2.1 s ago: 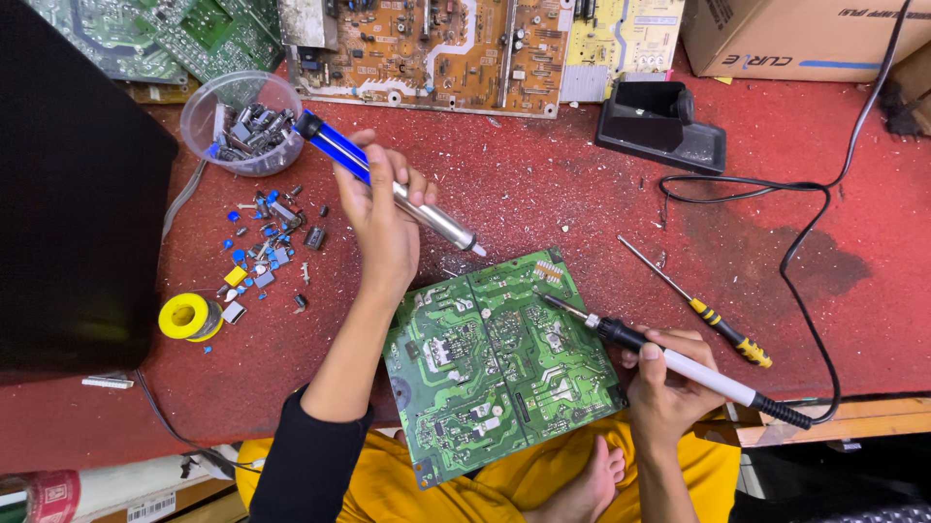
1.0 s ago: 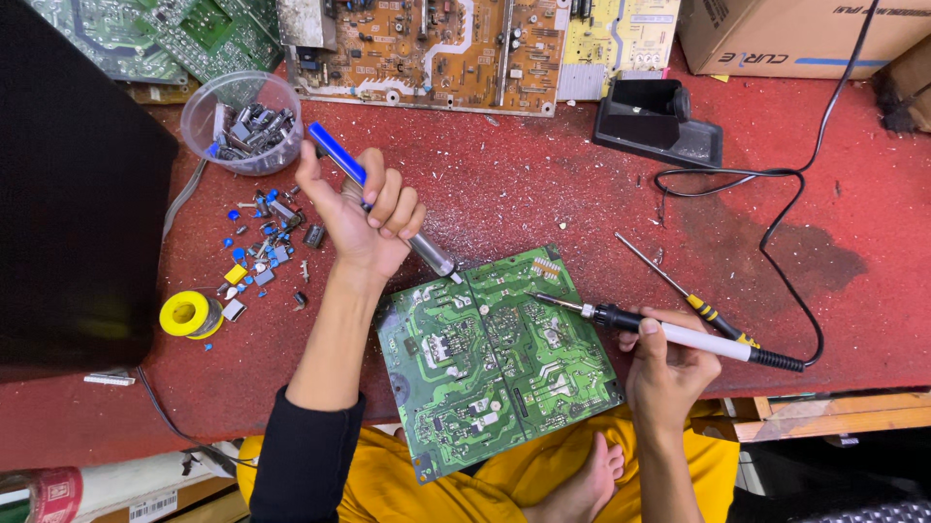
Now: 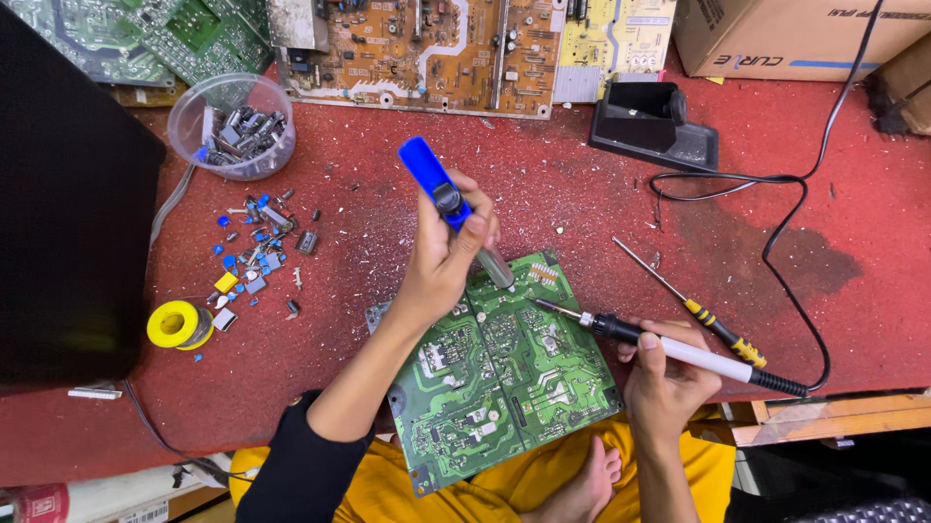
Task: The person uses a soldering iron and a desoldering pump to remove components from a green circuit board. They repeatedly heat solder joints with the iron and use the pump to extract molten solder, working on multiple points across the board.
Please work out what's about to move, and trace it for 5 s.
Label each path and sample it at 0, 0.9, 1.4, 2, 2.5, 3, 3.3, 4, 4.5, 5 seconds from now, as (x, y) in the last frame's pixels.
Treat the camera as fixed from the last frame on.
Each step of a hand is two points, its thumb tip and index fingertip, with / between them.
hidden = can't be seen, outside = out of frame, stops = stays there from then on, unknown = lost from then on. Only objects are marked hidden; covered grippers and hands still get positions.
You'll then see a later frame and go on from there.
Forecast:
blue and silver desoldering pump: (461, 218) (437, 203) (438, 204) (440, 205) (439, 204) (439, 204) (440, 204) (451, 212) (465, 223) (468, 223)
white and black soldering iron: (669, 347) (664, 361) (666, 357) (659, 368) (660, 368) (662, 366) (663, 356) stops
left hand: (481, 216)/(478, 192) (456, 202)/(449, 182) (458, 202)/(451, 182) (459, 202)/(452, 183) (460, 203)/(453, 184) (458, 204)/(453, 183) (461, 203)/(454, 184) (471, 209)/(466, 190) (485, 227)/(478, 197) (489, 227)/(480, 201)
right hand: (649, 334)/(650, 328) (644, 344)/(645, 340) (646, 340)/(646, 336) (638, 353)/(639, 348) (638, 351)/(641, 348) (641, 349)/(641, 347) (645, 338)/(644, 337) (650, 337)/(647, 334) (645, 341)/(649, 335) (643, 345)/(651, 340)

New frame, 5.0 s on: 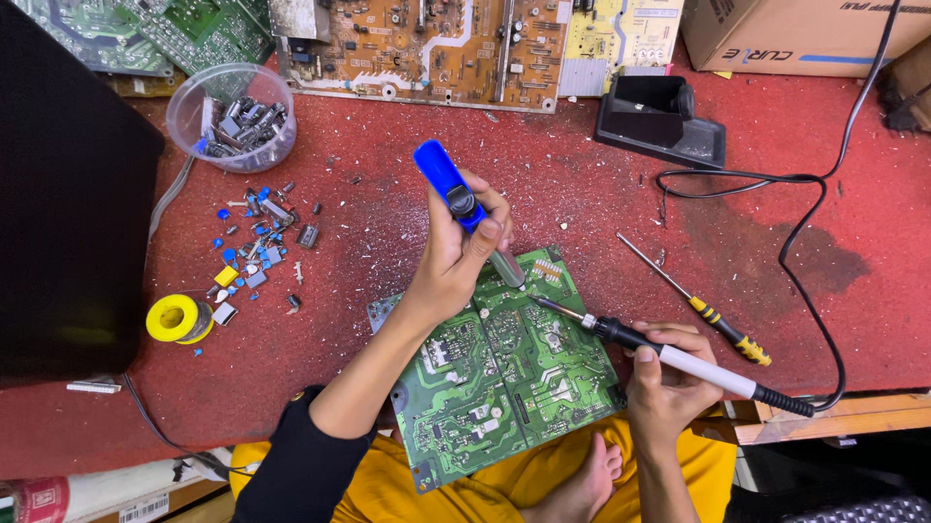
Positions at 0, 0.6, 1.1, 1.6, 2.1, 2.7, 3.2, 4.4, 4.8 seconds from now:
blue and silver desoldering pump: (473, 218) (504, 241) (388, 180) (396, 180) (401, 180) (398, 209) (398, 208) (408, 183) (416, 186)
white and black soldering iron: (671, 354) (691, 357) (674, 349) (670, 345) (669, 344) (662, 340) stops
left hand: (495, 222)/(485, 195) (536, 253)/(534, 243) (398, 168)/(388, 150) (411, 167)/(398, 151) (410, 163)/(403, 147) (300, 160)/(373, 206) (338, 152)/(388, 181) (400, 152)/(401, 137) (417, 161)/(414, 146)
right hand: (648, 343)/(656, 338) (679, 346)/(685, 343) (660, 338)/(663, 333) (652, 335)/(654, 327) (651, 332)/(654, 327) (642, 331)/(647, 323) stops

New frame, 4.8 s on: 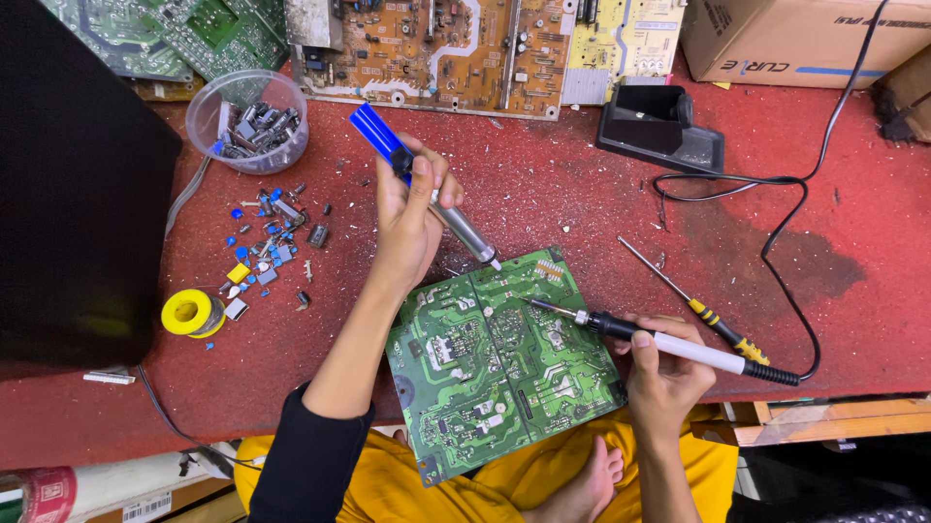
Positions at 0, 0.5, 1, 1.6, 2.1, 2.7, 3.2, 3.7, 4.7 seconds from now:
white and black soldering iron: (660, 341) (661, 342) (648, 359) (660, 355) (658, 356) (660, 354) (657, 360) (654, 358) (643, 358)
right hand: (643, 331)/(647, 324) (641, 328)/(644, 324) (622, 345)/(627, 343) (638, 341)/(641, 339) (637, 343)/(641, 341) (641, 340)/(644, 338) (636, 348)/(641, 343) (631, 345)/(635, 341) (621, 350)/(626, 343)

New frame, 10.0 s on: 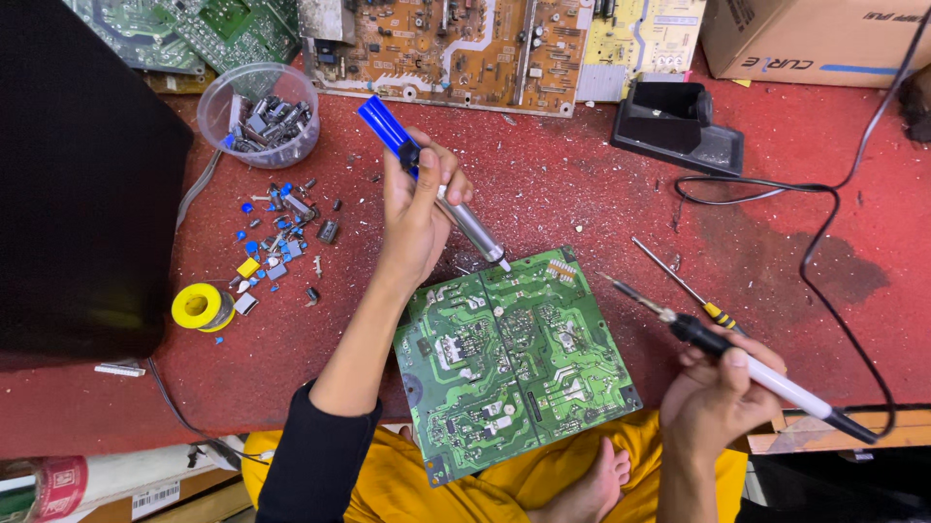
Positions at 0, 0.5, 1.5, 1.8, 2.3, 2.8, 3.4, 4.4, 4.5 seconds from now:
white and black soldering iron: (736, 357) (727, 364) (730, 372) (726, 371) (728, 371) (728, 370) (728, 370) (739, 368) (763, 376)
right hand: (737, 351)/(740, 344) (722, 354)/(708, 350) (719, 363)/(709, 359) (715, 360)/(705, 360) (714, 360)/(705, 359) (714, 358)/(706, 358) (714, 357)/(705, 357) (742, 361)/(731, 361) (759, 369)/(746, 369)

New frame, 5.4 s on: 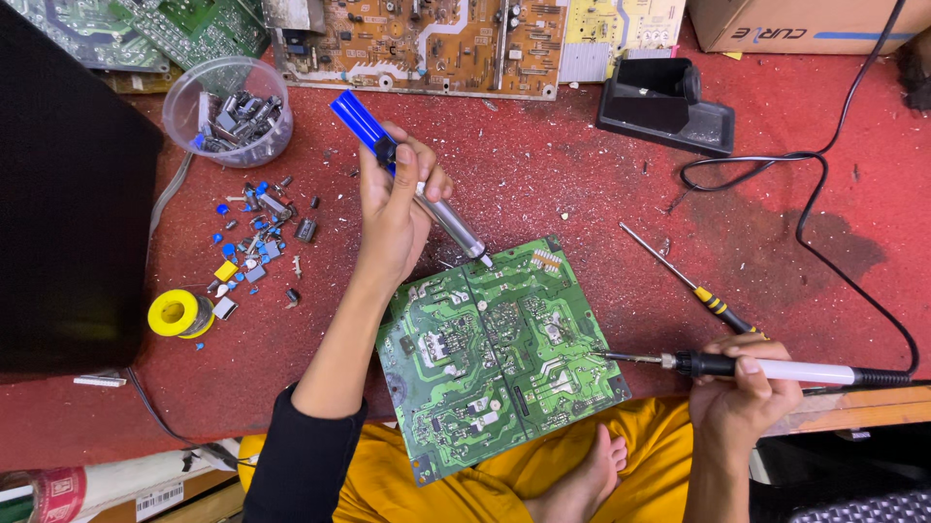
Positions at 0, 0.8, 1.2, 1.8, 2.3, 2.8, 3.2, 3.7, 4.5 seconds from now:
blue and silver desoldering pump: (412, 180) (411, 179) (413, 179) (412, 182) (435, 319) (544, 349) (554, 349) (551, 353) (597, 361)
left hand: (409, 151)/(407, 136) (408, 151)/(406, 136) (410, 153)/(407, 138) (407, 151)/(405, 138) (452, 331)/(423, 264) (572, 349)/(544, 309) (585, 348)/(557, 312) (580, 349)/(553, 314) (648, 374)/(627, 344)

